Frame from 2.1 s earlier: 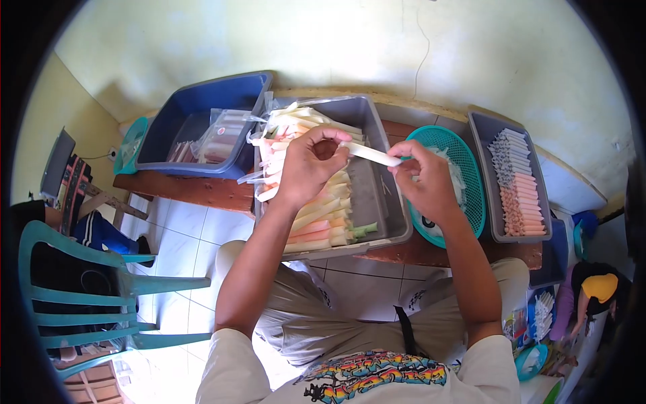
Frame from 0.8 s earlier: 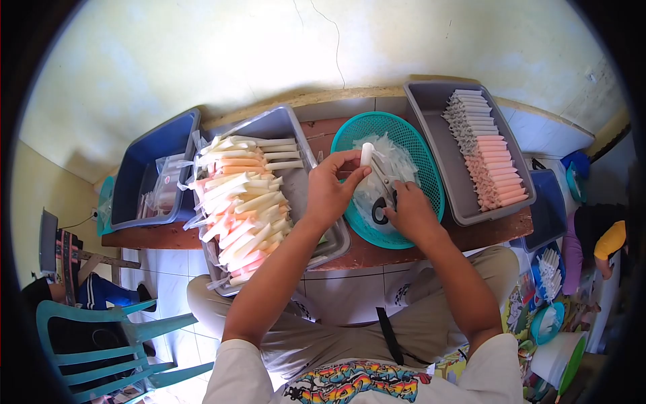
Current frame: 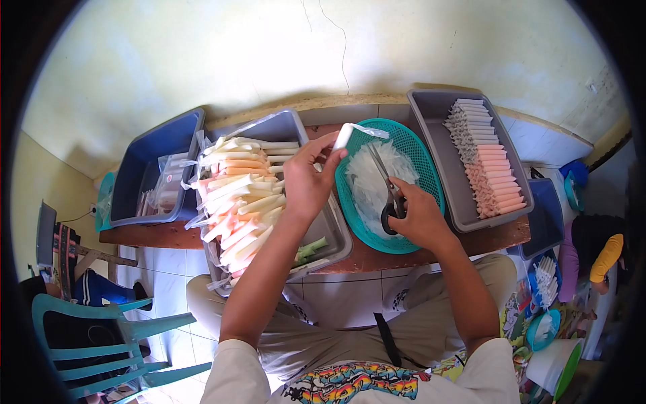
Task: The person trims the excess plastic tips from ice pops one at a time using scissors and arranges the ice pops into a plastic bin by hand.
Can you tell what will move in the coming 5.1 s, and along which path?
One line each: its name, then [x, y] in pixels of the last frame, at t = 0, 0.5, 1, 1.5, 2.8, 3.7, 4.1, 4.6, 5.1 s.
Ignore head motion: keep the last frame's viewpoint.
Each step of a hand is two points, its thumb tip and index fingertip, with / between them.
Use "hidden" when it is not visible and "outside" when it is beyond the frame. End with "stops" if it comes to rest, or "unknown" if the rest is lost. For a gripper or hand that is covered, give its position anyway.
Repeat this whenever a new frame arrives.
white ice pop: [341, 140] [336, 153] [347, 168] [348, 173] [350, 173] [347, 173] [314, 158] [264, 147] [274, 154]
left hand: [345, 154]/[339, 134] [339, 161]/[331, 143] [351, 179]/[348, 159] [351, 184]/[350, 165] [352, 183]/[351, 166] [351, 181]/[351, 162] [319, 164]/[302, 127] [257, 142]/[253, 130] [264, 163]/[265, 160]
right hand: [389, 220]/[392, 179] [375, 233]/[374, 174] [378, 220]/[381, 168] [373, 213]/[381, 178] [387, 218]/[391, 181] [382, 219]/[387, 184] [340, 199]/[343, 164] [276, 153]/[273, 143] [289, 152]/[292, 154]

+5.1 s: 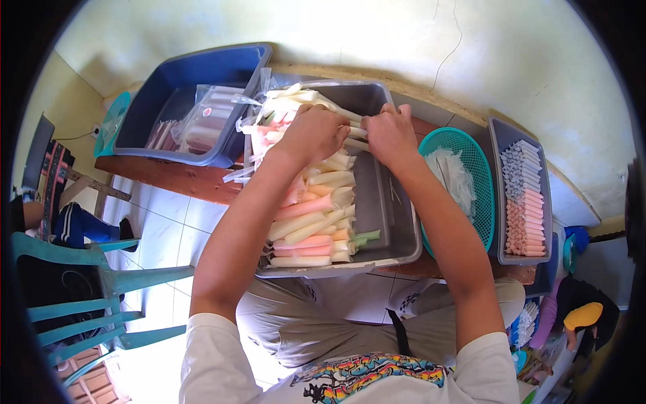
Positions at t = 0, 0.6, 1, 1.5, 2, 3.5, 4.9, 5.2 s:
pale orange ice pop: hidden hidden hidden hidden hidden [263, 156] [470, 174] [480, 179]
left hand: [344, 132]/[341, 128] [350, 133]/[345, 130] [343, 108]/[340, 106] [255, 155]/[263, 141] [243, 189]/[244, 180] [263, 166]/[258, 147] [463, 179]/[473, 156] [482, 181]/[485, 154]
right hand: [371, 129]/[370, 132] [370, 130]/[370, 136] [365, 126]/[359, 124] [296, 161]/[296, 151] [256, 185]/[260, 182] [272, 158]/[273, 151] [483, 190]/[487, 175] [479, 197]/[481, 187]

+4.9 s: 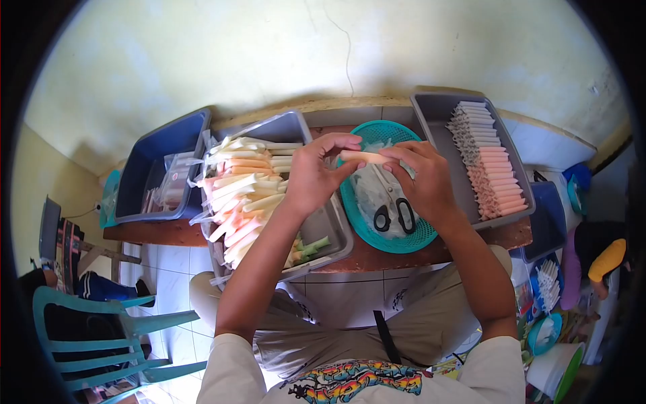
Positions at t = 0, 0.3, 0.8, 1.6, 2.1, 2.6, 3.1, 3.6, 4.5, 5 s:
pale orange ice pop: [365, 158] [387, 157] [386, 158] [383, 156] [360, 142] [357, 145] [368, 159] [370, 166] [365, 170] [371, 164]
left hand: [361, 165]/[361, 140] [387, 159]/[382, 133] [388, 165]/[386, 150] [385, 168]/[380, 152] [362, 152]/[359, 137] [359, 154]/[353, 138] [370, 169]/[369, 151] [367, 174]/[369, 159] [363, 179]/[366, 166] [369, 173]/[369, 161]
right hand: [387, 166]/[386, 151] [393, 175]/[395, 165] [389, 182]/[393, 169] [383, 218]/[395, 190] [396, 222]/[399, 181] [386, 224]/[392, 171] [383, 209]/[397, 166] [380, 212]/[397, 172] [378, 214]/[396, 178] [388, 216]/[397, 180]

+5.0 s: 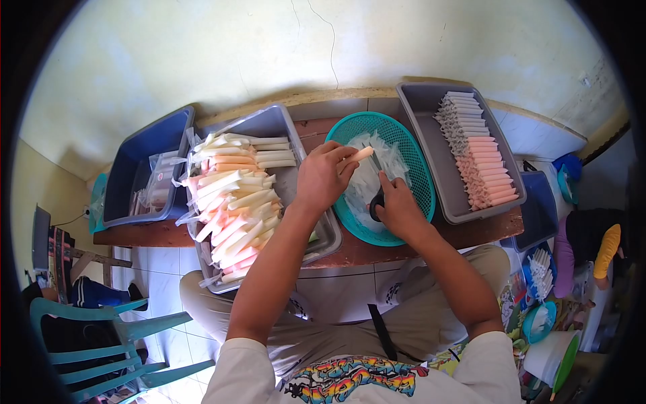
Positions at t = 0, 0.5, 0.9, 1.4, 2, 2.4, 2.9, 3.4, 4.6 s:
pale orange ice pop: [356, 157] [346, 147] [294, 163] [264, 185] [277, 200] [277, 204] [281, 208] hidden hidden
left hand: [355, 166]/[355, 154] [349, 155]/[348, 143] [299, 162]/[291, 153] [264, 187]/[256, 174] [274, 204]/[274, 196] [273, 204]/[272, 200] [259, 191]/[256, 186] [172, 198]/[170, 190] [195, 192]/[190, 189]
right hand: [376, 208]/[384, 172] [375, 211]/[381, 176] [327, 189]/[325, 161] [287, 186]/[285, 179] [297, 190]/[301, 193] [298, 192]/[303, 195] [299, 194]/[298, 198] [232, 190]/[227, 181] [182, 173]/[181, 169]

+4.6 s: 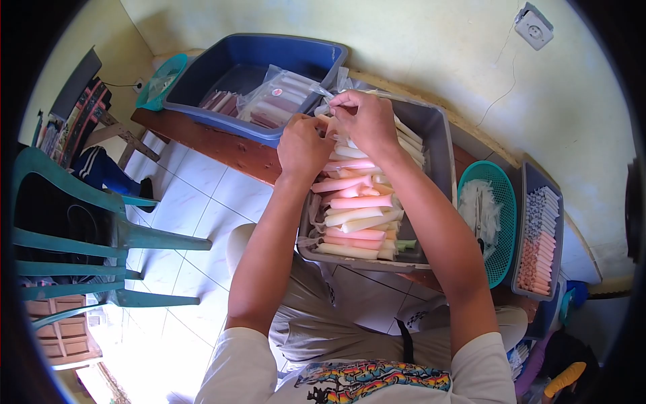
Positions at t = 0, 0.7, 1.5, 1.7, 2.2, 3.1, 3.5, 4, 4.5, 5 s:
black-handled scissors: [478, 223] [478, 223] [478, 223] [478, 223] [476, 228] [499, 232] [499, 234] [497, 233] [487, 235] [490, 236]
pale pink ice pop: [329, 127] [371, 125] [503, 192] [502, 188] [492, 191] [490, 172] [490, 189] [490, 201] [483, 206] [481, 206]
left hand: [330, 136]/[323, 129] [374, 128]/[367, 117] [496, 194]/[500, 182] [501, 195]/[503, 183] [491, 199]/[491, 186] [490, 178]/[494, 164] [489, 195]/[495, 183] [488, 208]/[499, 197] [481, 211]/[493, 202] [479, 212]/[489, 203]
right hand: [334, 109]/[333, 103] [389, 107]/[391, 97] [521, 190]/[526, 184] [530, 207]/[535, 200] [465, 250]/[481, 231] [482, 264]/[506, 223] [482, 259]/[506, 217] [481, 256]/[503, 218] [473, 252]/[491, 222] [480, 252]/[490, 225]

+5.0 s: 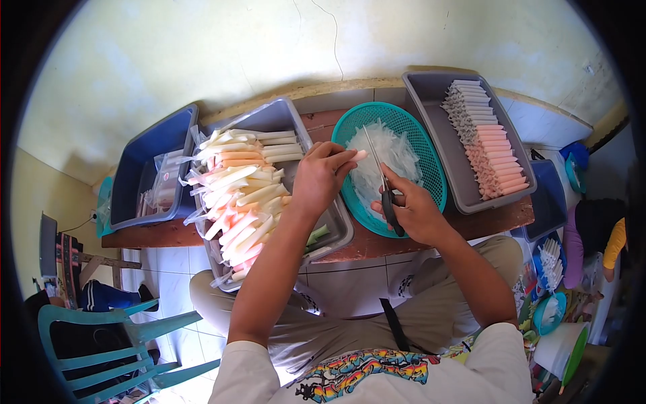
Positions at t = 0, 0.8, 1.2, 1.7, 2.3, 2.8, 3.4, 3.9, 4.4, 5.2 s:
black-handled scissors: [383, 180] [391, 162] [389, 167] [384, 172] stops
pale pink ice pop: [351, 159] [346, 149] [346, 149] [344, 148] [292, 151] [274, 171] [278, 174] [281, 180] [279, 181] hidden
left hand: [354, 164]/[358, 150] [348, 156]/[348, 137] [347, 155]/[349, 135] [347, 154]/[348, 132] [289, 150]/[281, 129] [267, 175]/[259, 161] [265, 181]/[270, 171] [267, 186]/[271, 177] [264, 180]/[263, 173] [178, 198]/[179, 188]
right hand: [370, 206]/[382, 166] [380, 191]/[394, 156] [384, 197]/[390, 160] [385, 198]/[388, 165] [326, 177]/[319, 147] [283, 177]/[283, 169] [286, 167]/[296, 168] [293, 174]/[300, 173] [294, 181]/[300, 175] [221, 165]/[218, 159]

